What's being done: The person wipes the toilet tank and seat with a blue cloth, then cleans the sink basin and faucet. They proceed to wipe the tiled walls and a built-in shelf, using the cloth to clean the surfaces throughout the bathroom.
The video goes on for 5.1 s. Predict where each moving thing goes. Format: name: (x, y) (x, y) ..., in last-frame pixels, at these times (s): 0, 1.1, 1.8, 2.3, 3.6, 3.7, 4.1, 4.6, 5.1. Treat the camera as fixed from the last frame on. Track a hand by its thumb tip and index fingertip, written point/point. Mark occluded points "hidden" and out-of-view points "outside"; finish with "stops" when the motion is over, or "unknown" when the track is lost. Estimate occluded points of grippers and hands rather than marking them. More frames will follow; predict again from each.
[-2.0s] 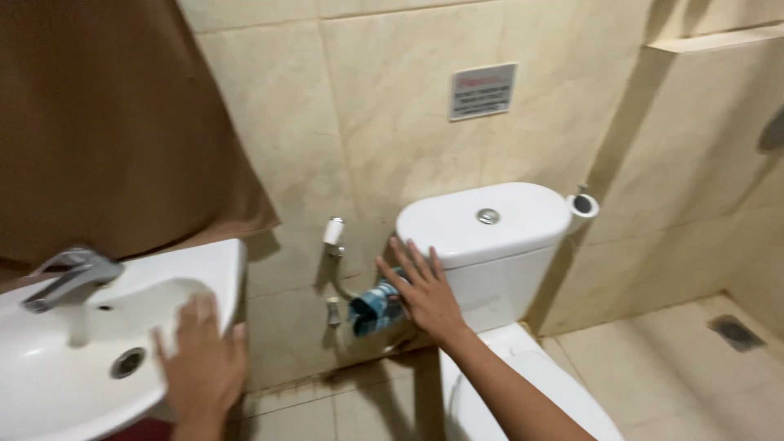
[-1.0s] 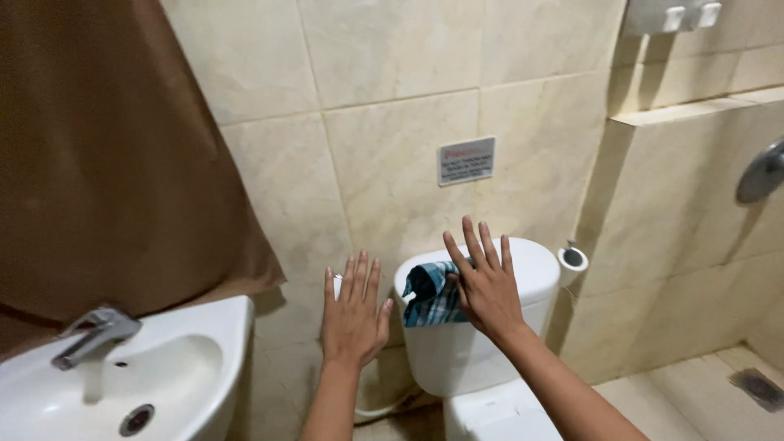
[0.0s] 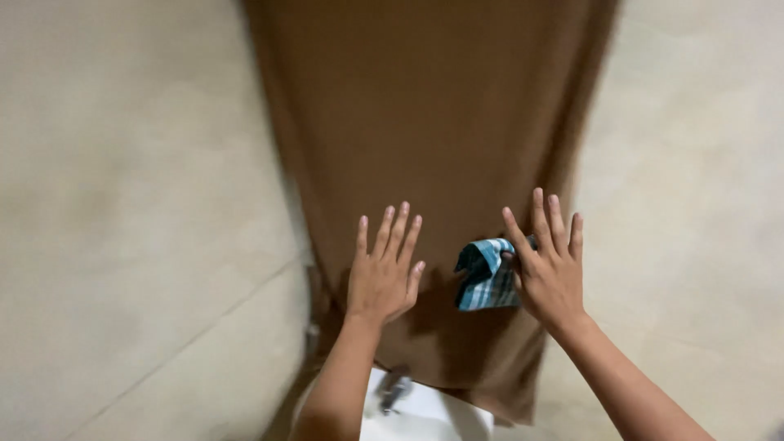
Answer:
blue plaid cloth: (494, 274) (105, 156) outside outside outside outside outside outside (7, 207)
left hand: (421, 266)/(417, 219) (76, 142)/outside outside outside outside outside outside outside outside
right hand: (509, 256)/(507, 214) (95, 100)/(81, 37) outside outside outside outside outside outside outside

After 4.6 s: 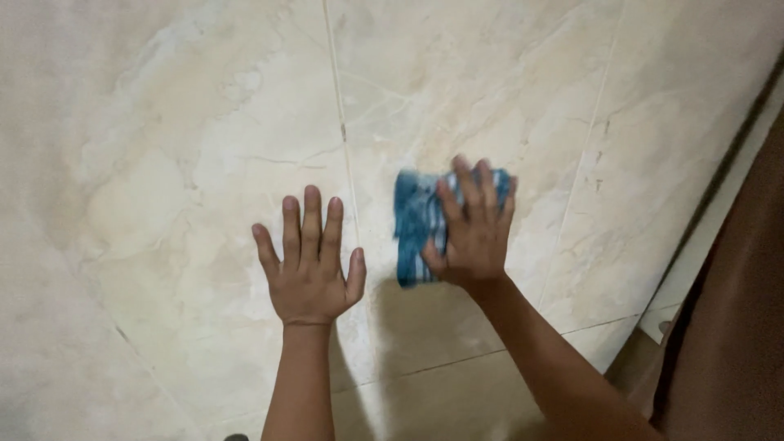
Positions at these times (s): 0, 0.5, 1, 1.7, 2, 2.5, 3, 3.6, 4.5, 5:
blue plaid cloth: (446, 224) (473, 226) (508, 213) (448, 251) (504, 275) (472, 254) (464, 252) (463, 238) (461, 265) (453, 268)
left hand: (355, 244)/(334, 195) (361, 240)/(346, 189) (386, 234)/(374, 184) (382, 255)/(369, 209) (407, 257)/(396, 212) (375, 256)/(363, 210) (370, 250)/(354, 204) (370, 247)/(355, 198) (349, 250)/(331, 202) (339, 247)/(321, 198)
right hand: (418, 238)/(428, 187) (438, 241)/(466, 188) (488, 219)/(531, 172) (429, 254)/(451, 209) (472, 283)/(493, 240) (444, 270)/(462, 221) (437, 270)/(442, 227) (440, 246)/(469, 200) (424, 286)/(441, 241) (419, 277)/(439, 237)

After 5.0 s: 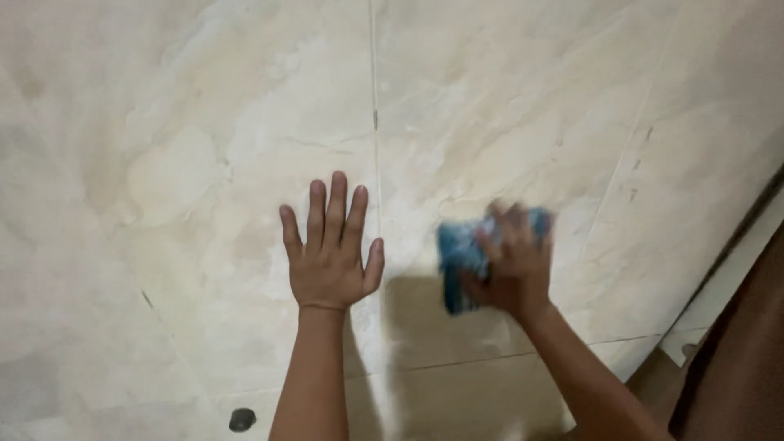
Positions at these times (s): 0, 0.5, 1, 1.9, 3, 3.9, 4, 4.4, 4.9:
blue plaid cloth: (488, 257) (482, 249) (452, 289) (481, 236) (467, 223) (545, 249) (564, 230) (491, 286) (471, 274)
left hand: (373, 234)/(357, 185) (374, 231)/(355, 181) (370, 233)/(354, 184) (368, 246)/(351, 198) (344, 238)/(326, 192) (422, 225)/(409, 174) (418, 229)/(405, 179) (374, 264)/(360, 218) (374, 255)/(374, 209)
right hand: (451, 267)/(473, 225) (448, 266)/(465, 225) (435, 307)/(429, 273) (445, 248)/(475, 197) (438, 230)/(467, 181) (513, 257)/(539, 214) (527, 234)/(572, 186) (468, 297)/(479, 259) (442, 285)/(457, 240)

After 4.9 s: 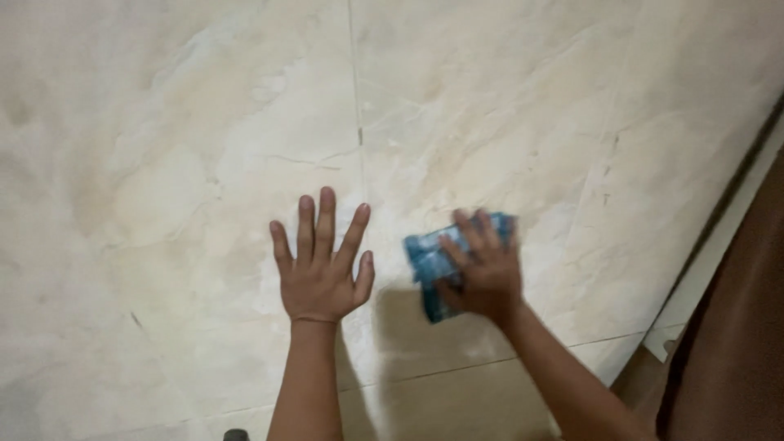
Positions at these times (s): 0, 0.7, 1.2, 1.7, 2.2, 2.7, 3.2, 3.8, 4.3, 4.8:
blue plaid cloth: (456, 263) (505, 201) (409, 232) (310, 203) (297, 146) (274, 137) (337, 205) (290, 200) (325, 223) (340, 260)
left hand: (363, 246)/(363, 202) (396, 237)/(397, 195) (448, 265)/(435, 220) (363, 219)/(337, 170) (357, 190)/(351, 132) (331, 158)/(312, 99) (375, 229)/(389, 186) (344, 221)/(326, 173) (362, 238)/(349, 189) (374, 279)/(375, 235)
right hand: (429, 276)/(442, 230) (471, 211)/(513, 162) (447, 235)/(464, 184) (471, 224)/(474, 174) (468, 213)/(473, 159) (432, 197)/(434, 142) (444, 211)/(447, 155) (464, 222)/(468, 166) (464, 235)/(467, 181) (473, 241)/(481, 189)

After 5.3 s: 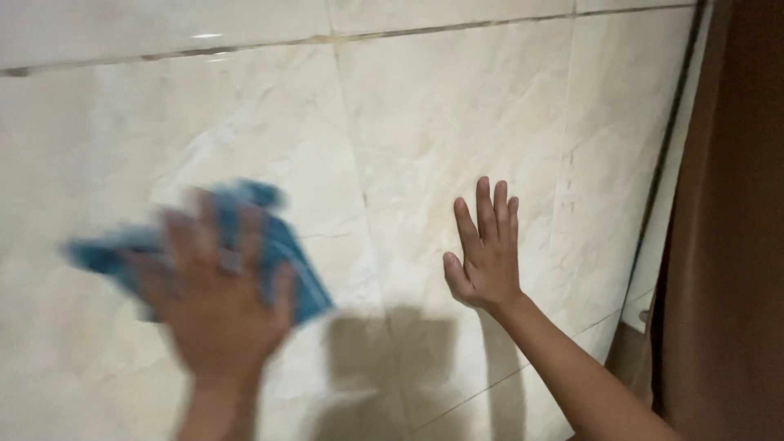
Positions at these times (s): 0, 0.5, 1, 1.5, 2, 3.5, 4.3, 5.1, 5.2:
blue plaid cloth: (211, 257) (336, 269) (446, 236) (522, 221) (397, 240) outside outside hidden hidden
left hand: (289, 272)/(251, 207) (375, 269)/(378, 223) (495, 229)/(452, 138) (565, 220)/(563, 159) (443, 233)/(431, 173) outside outside unknown
right hand: (443, 252)/(453, 201) (439, 258)/(452, 200) (530, 235)/(560, 160) (617, 245)/(652, 172) (452, 239)/(456, 184) outside unknown

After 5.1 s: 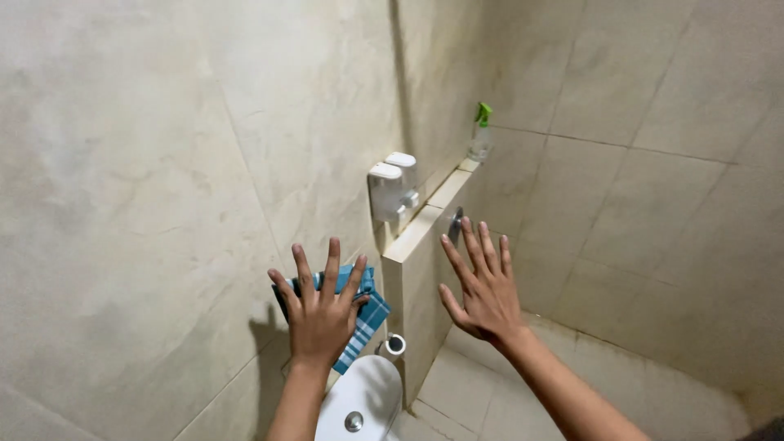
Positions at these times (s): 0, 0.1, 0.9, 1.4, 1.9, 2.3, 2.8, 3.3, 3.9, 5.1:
blue plaid cloth: (337, 311) (359, 301) (442, 279) (507, 280) (541, 275) (569, 255) (629, 228) (609, 192) (598, 161) (528, 146)
left hand: (369, 296)/(365, 255) (387, 287)/(386, 247) (468, 266)/(469, 230) (532, 267)/(536, 230) (567, 265)/(572, 229) (593, 246)/(600, 212) (649, 219)/(655, 187) (628, 183)/(631, 155) (616, 153)/(616, 130) (540, 140)/(539, 119)
right hand: (442, 285)/(447, 234) (460, 286)/(468, 235) (562, 281)/(573, 233) (634, 284)/(644, 237) (661, 294)/(672, 246) (710, 260)/(728, 214) (759, 242)/(769, 198) (712, 203)/(719, 164) (694, 171)/(700, 137) (588, 138)/(591, 109)

